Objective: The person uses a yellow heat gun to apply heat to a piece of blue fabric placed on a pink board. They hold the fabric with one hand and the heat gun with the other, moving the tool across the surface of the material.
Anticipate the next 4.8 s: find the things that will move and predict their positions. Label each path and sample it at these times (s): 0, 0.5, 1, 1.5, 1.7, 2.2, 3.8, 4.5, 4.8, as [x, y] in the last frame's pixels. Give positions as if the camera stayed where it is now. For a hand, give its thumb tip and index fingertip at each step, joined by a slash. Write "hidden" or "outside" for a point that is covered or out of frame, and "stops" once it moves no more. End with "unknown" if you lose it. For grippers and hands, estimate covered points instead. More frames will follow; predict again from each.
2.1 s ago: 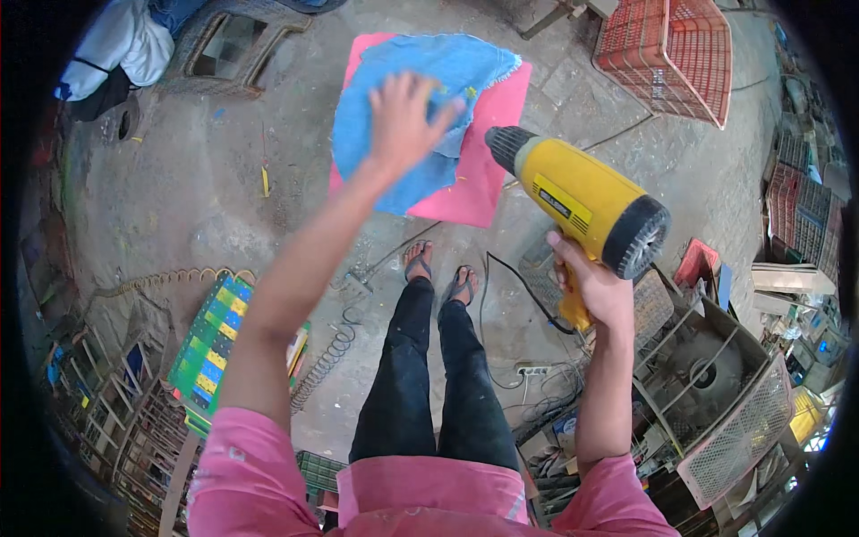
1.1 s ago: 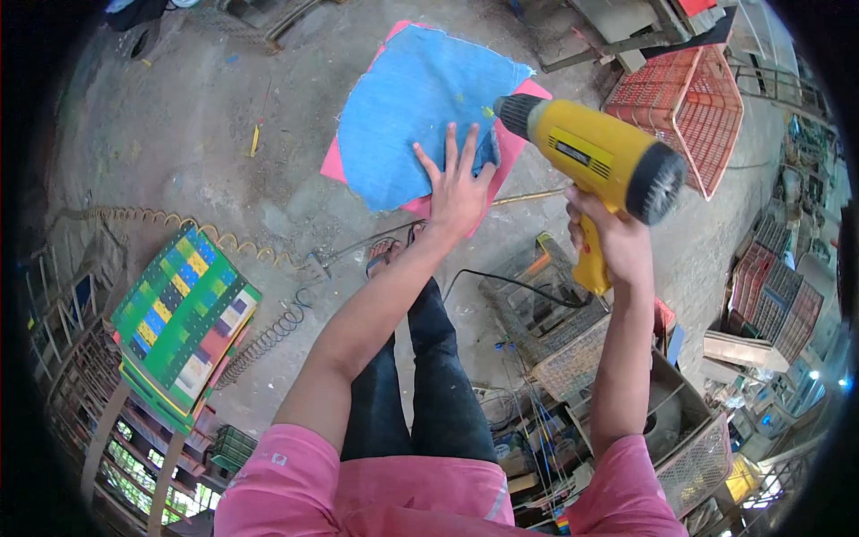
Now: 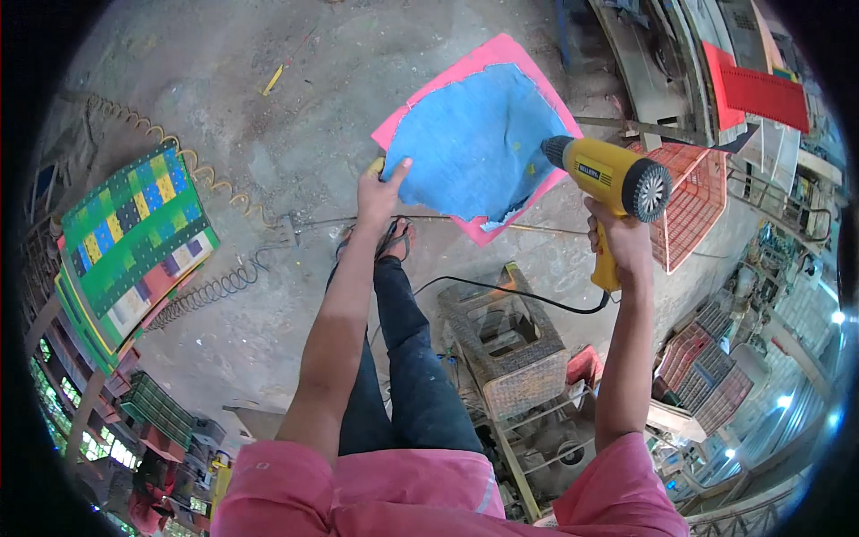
yellow heat gun: [605, 172] [578, 154] [573, 99] [619, 171] [627, 176] [606, 176] [522, 162] [478, 187] [507, 129]
blue fabric piece: [470, 145] [471, 145] [478, 148] [486, 146] [486, 146] [479, 151] [460, 139] [456, 131] [447, 149]
left hand: [407, 160]/[402, 166] [431, 179]/[405, 152] [496, 257]/[505, 223] [495, 243]/[495, 209] [494, 132]/[492, 102] [492, 72]/[480, 61] [402, 172]/[398, 169] [391, 184]/[400, 185] [391, 186]/[397, 190]
right hand: [587, 203]/[592, 207] [560, 191]/[566, 190] [555, 134]/[562, 135] [603, 203]/[607, 204] [606, 207]/[608, 205] [587, 207]/[591, 208] [510, 210]/[520, 210] [472, 228]/[484, 233] [497, 175]/[506, 175]

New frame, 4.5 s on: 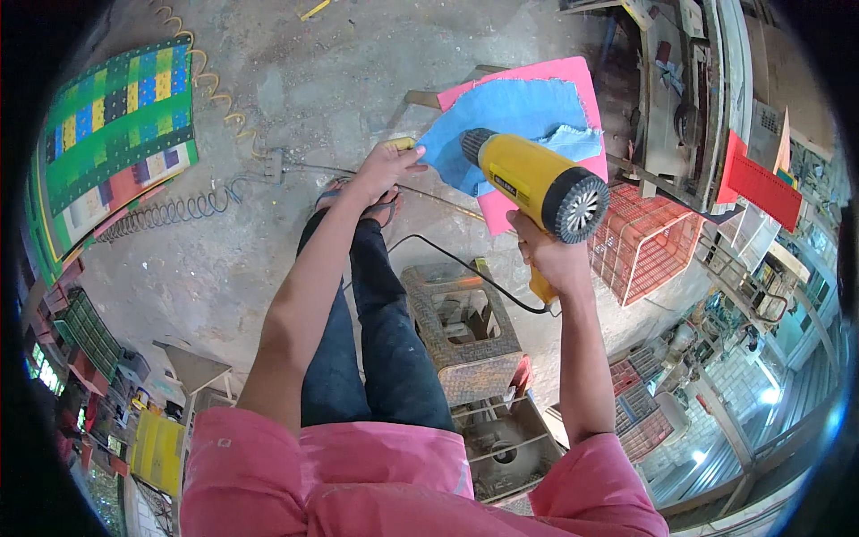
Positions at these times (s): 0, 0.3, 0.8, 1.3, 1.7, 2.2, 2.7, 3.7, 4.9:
yellow heat gun: [530, 180] [572, 140] [599, 173] [588, 186] [609, 207] [625, 238] [627, 218] [625, 215] [630, 227]
blue fabric piece: [503, 121] [488, 134] [509, 125] [508, 141] [515, 142] [522, 148] [525, 149] [520, 149] [528, 153]
left hand: [424, 148]/[430, 152] [424, 150]/[425, 155] [493, 186]/[488, 168] [504, 238]/[513, 223] [487, 244]/[496, 216] [508, 246]/[517, 233] [501, 221]/[503, 186] [497, 257]/[521, 228] [522, 186]/[535, 140]
right hand: [513, 215]/[521, 223] [551, 176]/[555, 178] [580, 205]/[583, 203] [571, 220]/[575, 219] [587, 235]/[591, 234] [602, 259]/[604, 258] [606, 237]/[607, 236] [601, 237]/[603, 237] [606, 245]/[607, 247]

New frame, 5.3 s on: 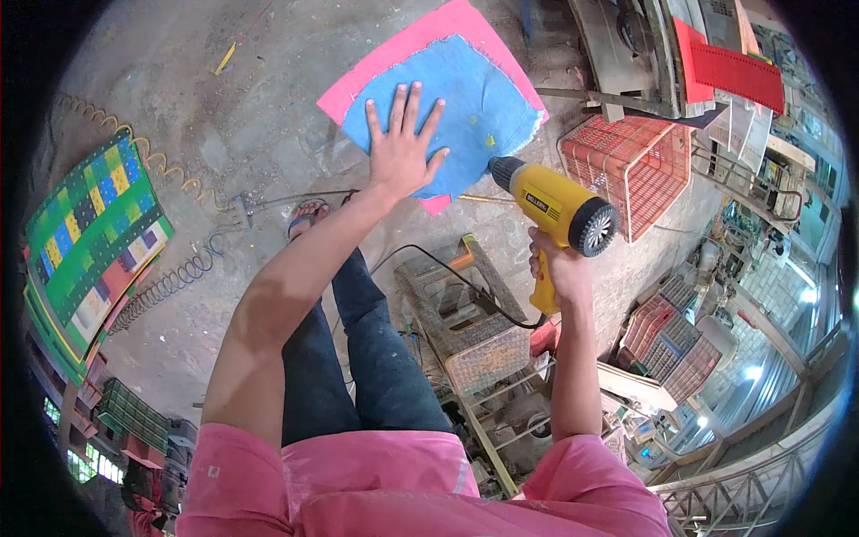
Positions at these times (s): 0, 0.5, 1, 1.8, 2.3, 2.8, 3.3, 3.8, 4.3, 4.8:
yellow heat gun: [552, 203] [537, 159] [503, 131] [467, 128] [487, 160] [473, 95] [529, 143] [430, 114] [508, 70] [520, 146]
blue fabric piece: [450, 117] [450, 117] [435, 123] [421, 131] [433, 119] [428, 125] [435, 123] [421, 135] [435, 122] [430, 123]
left hand: [444, 149]/[440, 100] [428, 144]/[412, 90] [363, 140]/[354, 124] [363, 176]/[359, 165] [364, 177]/[354, 165] [360, 175]/[356, 167] [362, 180]/[359, 170] [363, 175]/[359, 171] [361, 175]/[360, 176] [357, 173]/[356, 178]
right hand: [531, 233]/[535, 233] [516, 199]/[522, 196] [488, 175]/[496, 172] [455, 178]/[466, 178] [483, 209]/[489, 206] [463, 145]/[473, 146] [513, 186]/[520, 186] [428, 159]/[445, 159] [497, 113]/[504, 111] [508, 193]/[513, 189]

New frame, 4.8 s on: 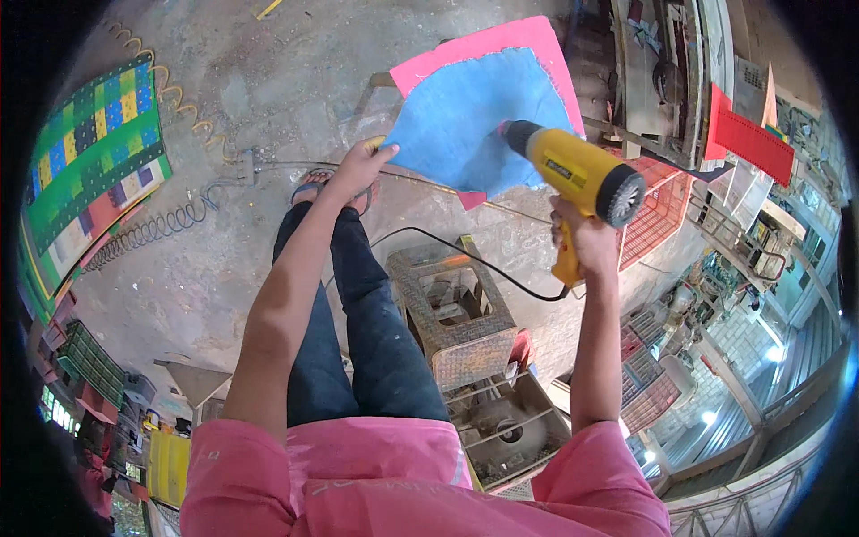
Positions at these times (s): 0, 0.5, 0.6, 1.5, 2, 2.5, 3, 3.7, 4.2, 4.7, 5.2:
yellow heat gun: [572, 168] [588, 170] [599, 173] [583, 168] [597, 145] [582, 180] [572, 193] [536, 209] [585, 153] [606, 189] [591, 102]
blue fabric piece: [476, 122] [482, 123] [483, 123] [480, 121] [499, 122] stops
left hand: [400, 152]/[396, 157] [435, 150]/[428, 139] [440, 157]/[430, 144] [416, 141]/[398, 126] [427, 112]/[421, 70] [469, 114]/[499, 84] [470, 120]/[497, 81] [468, 113]/[497, 85] [464, 105]/[488, 73] unknown
right hand: [552, 206]/[556, 204] [565, 203]/[569, 201] [573, 204]/[576, 202] [562, 202]/[564, 205] [573, 179]/[575, 182] [566, 214]/[570, 217] [560, 226]/[563, 228] [530, 248]/[534, 229] [564, 189]/[567, 188] [581, 215]/[585, 213] [567, 130]/[569, 132]

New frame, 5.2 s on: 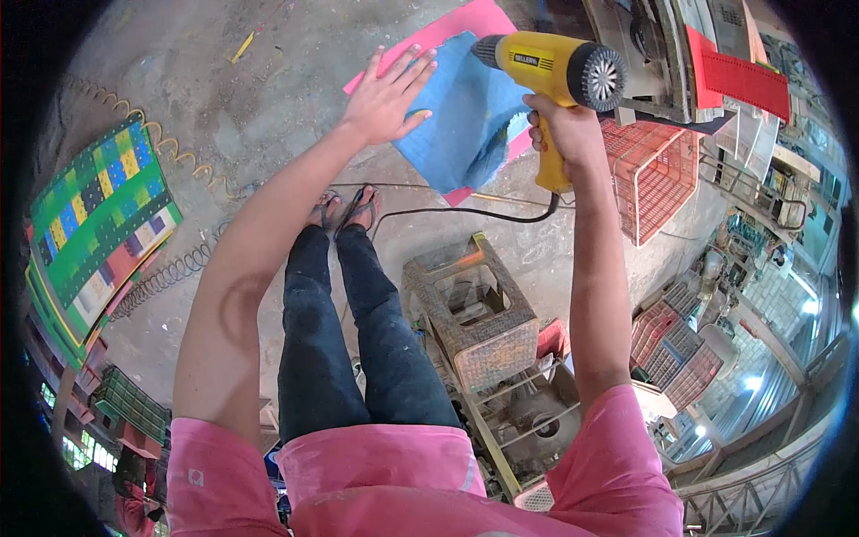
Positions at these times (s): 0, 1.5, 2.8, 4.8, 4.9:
yellow heat gun: [545, 67] [517, 454] outside outside outside
blue fabric piece: [459, 114] [324, 300] outside outside outside
right hand: [527, 102]/[531, 103] [482, 457]/[496, 449] outside outside outside

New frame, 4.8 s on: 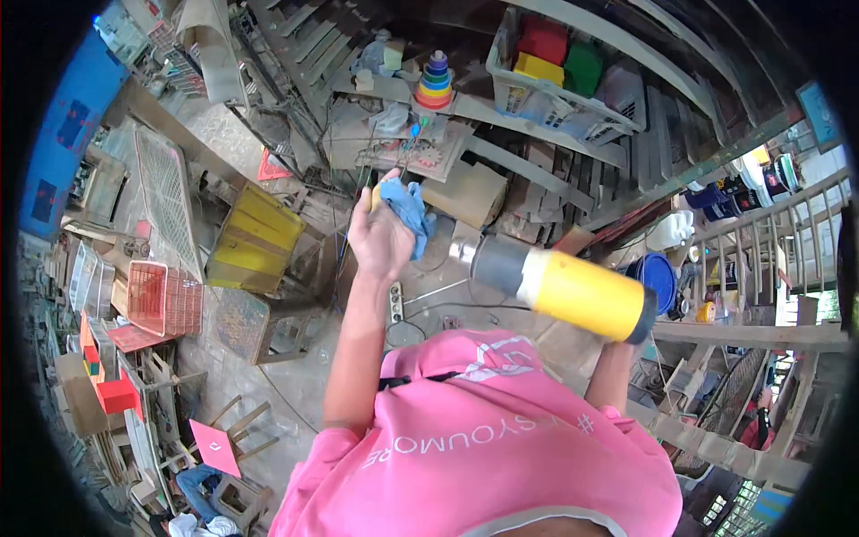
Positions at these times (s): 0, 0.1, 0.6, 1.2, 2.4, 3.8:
yellow heat gun: [574, 291] [574, 298] [574, 282] [544, 311] [536, 303] [522, 323]
blue fabric piece: [408, 211] [418, 212] [436, 211] [424, 206] [410, 212] [417, 221]
left hand: [365, 187]/[403, 169] [373, 187]/[411, 172] [420, 179]/[427, 183] [404, 163]/[412, 169] [387, 174]/[388, 183] [393, 180]/[386, 191]
right hand: [605, 304]/[607, 276] [607, 290]/[608, 262] [608, 284]/[607, 256] [592, 288]/[590, 259] [553, 325]/[559, 289] [549, 330]/[542, 309]

